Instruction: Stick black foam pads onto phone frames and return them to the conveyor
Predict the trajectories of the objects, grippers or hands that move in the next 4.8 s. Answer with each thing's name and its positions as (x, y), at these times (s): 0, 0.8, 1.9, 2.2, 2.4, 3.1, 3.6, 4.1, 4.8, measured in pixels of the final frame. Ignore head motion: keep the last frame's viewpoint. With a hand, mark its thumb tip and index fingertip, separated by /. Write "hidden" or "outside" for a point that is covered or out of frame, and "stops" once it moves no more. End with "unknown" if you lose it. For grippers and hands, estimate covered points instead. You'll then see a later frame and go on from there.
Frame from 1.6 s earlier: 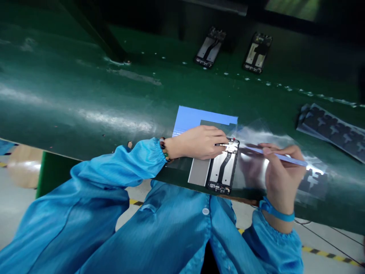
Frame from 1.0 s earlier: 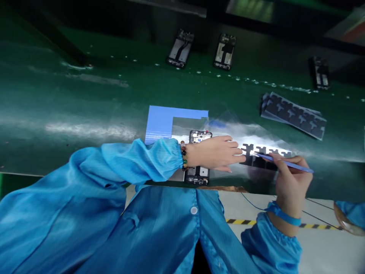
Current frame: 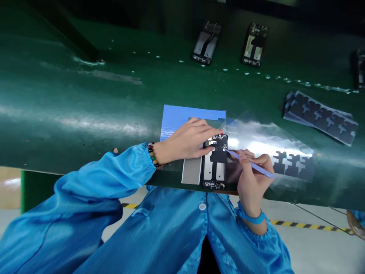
blue tweezers: (251, 164) (249, 163) (259, 161) (226, 157) (228, 159) (228, 162) (228, 161) (243, 188) (266, 184)
black foam pad: (219, 151) (219, 151) (229, 37) stops
left hand: (212, 146)/(221, 132) (212, 146)/(221, 133) (209, 145)/(214, 131) (191, 169)/(190, 157) (194, 176)/(193, 159) (198, 174)/(197, 161) (198, 173)/(198, 161) (204, 189)/(203, 185) (204, 192)/(205, 191)
right hand: (242, 153)/(250, 165) (241, 152)/(249, 164) (252, 158)/(256, 158) (216, 154)/(227, 158) (216, 154)/(226, 159) (218, 159)/(227, 163) (217, 157)/(226, 161) (230, 182)/(241, 189) (252, 177)/(263, 183)

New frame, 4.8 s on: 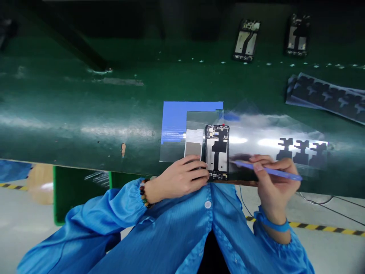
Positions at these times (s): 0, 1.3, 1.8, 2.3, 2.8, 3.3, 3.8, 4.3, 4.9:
blue tweezers: (267, 170) (279, 174) (278, 173) (280, 151) (213, 145) (184, 143) (239, 128) (245, 129) (303, 142)
black phone frame: (217, 152) (217, 35) stops
black phone frame: (246, 40) (262, 35) (247, 42) (221, 146) (212, 148) (212, 148) (212, 148) (214, 150) (214, 149)
left hand: (205, 183)/(207, 181) (269, 59)/(257, 39) (264, 40)/(246, 52) (227, 137)/(229, 119) (183, 152)/(182, 147) (180, 163)/(181, 151) (183, 154)/(183, 150) (208, 136)/(212, 134) (212, 136)/(213, 138)
right hand: (252, 164)/(264, 170) (263, 166)/(272, 162) (263, 164)/(269, 163) (270, 146)/(279, 149) (203, 142)/(212, 146) (175, 142)/(186, 145) (222, 126)/(237, 131) (231, 127)/(244, 131) (289, 137)/(302, 143)

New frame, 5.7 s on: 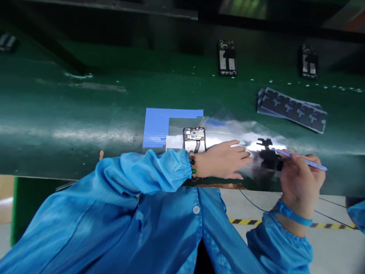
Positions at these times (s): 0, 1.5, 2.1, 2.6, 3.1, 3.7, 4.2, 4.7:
blue tweezers: (301, 160) (230, 146) (210, 145) (202, 150) (204, 155) (224, 167) (219, 176) (249, 159)
black phone frame: (194, 148) (197, 155) (193, 154) (193, 154) (193, 154) (193, 154) (195, 153) (195, 163)
black foam pad: (267, 153) (197, 144) (191, 145) stops
left hand: (242, 177)/(244, 162) (190, 142)/(202, 136) (169, 166)/(173, 158) (172, 174)/(174, 163) (175, 175)/(179, 164) (178, 175)/(181, 166) (188, 180)/(189, 180) (186, 194)/(188, 192)
right hand: (288, 154)/(299, 163) (224, 139)/(235, 147) (200, 142)/(212, 146) (193, 147)/(204, 151) (194, 154)/(205, 156) (212, 162)/(225, 167) (208, 172)/(218, 178) (244, 152)/(251, 158)

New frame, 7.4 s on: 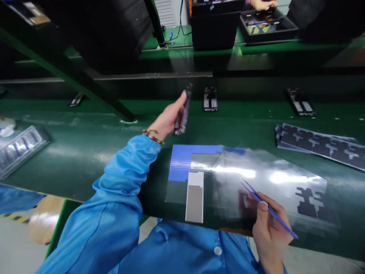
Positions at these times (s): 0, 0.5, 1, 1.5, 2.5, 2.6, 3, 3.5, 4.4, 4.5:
blue tweezers: (269, 209) (261, 185) (218, 183) (204, 181) (241, 171) (240, 171) (315, 189) outside (357, 210) (360, 210)
black foam pad: (306, 202) (306, 202) (306, 202) (306, 202) (306, 202) (306, 202) (306, 202) (306, 202) (296, 191) (298, 193)
right hand: (259, 204)/(260, 199) (250, 182)/(251, 176) (209, 183)/(219, 183) (197, 181)/(208, 184) (231, 168)/(245, 172) (234, 168)/(248, 172) (323, 188)/(310, 186) (339, 207)/(347, 209) (324, 197)/(351, 206) (325, 197)/(348, 205)

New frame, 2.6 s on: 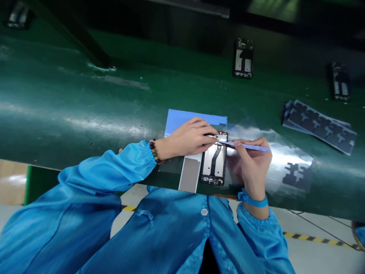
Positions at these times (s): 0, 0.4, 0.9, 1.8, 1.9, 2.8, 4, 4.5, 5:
blue tweezers: (244, 145) (310, 165) (339, 189) (334, 182) (336, 182) (253, 148) (251, 145) (255, 145) (251, 143)
black foam pad: (291, 174) (291, 174) (291, 174) (285, 166) (286, 168) (223, 147) (220, 149) stops
left hand: (212, 143)/(215, 143) (217, 146)/(215, 145) (267, 191)/(272, 181) (248, 169)/(252, 158) (255, 179)/(262, 168) (212, 144)/(220, 134) stops
right hand: (239, 141)/(251, 147) (321, 165)/(306, 162) (320, 179)/(322, 181) (310, 172)/(328, 179) (310, 172)/(325, 178) (244, 143)/(253, 146) (239, 140)/(248, 144) (242, 141)/(252, 146) (240, 140)/(249, 144)

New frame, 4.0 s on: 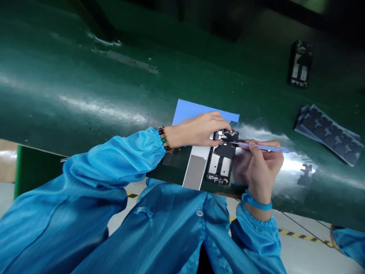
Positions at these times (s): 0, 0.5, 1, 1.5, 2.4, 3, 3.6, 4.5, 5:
blue tweezers: (262, 147) (267, 147) (263, 145) (261, 145) (231, 167) (232, 167) (231, 165) (241, 184) (281, 179)
black phone frame: (222, 158) (222, 157) (222, 157) (221, 158) (222, 157) (222, 157) (222, 157) (221, 155) (218, 178)
left hand: (220, 140)/(230, 133) (221, 141)/(230, 133) (222, 141)/(230, 134) (221, 142)/(229, 136) (196, 173)/(201, 165) (196, 172)/(203, 163) (195, 171)/(204, 160) (207, 182)/(209, 180) (200, 204)/(204, 204)
right hand: (250, 141)/(258, 145) (254, 142)/(263, 148) (250, 141)/(259, 145) (249, 140)/(257, 144) (220, 164)/(230, 166) (223, 162)/(231, 166) (221, 162)/(230, 164) (230, 180)/(239, 183) (277, 172)/(280, 177)

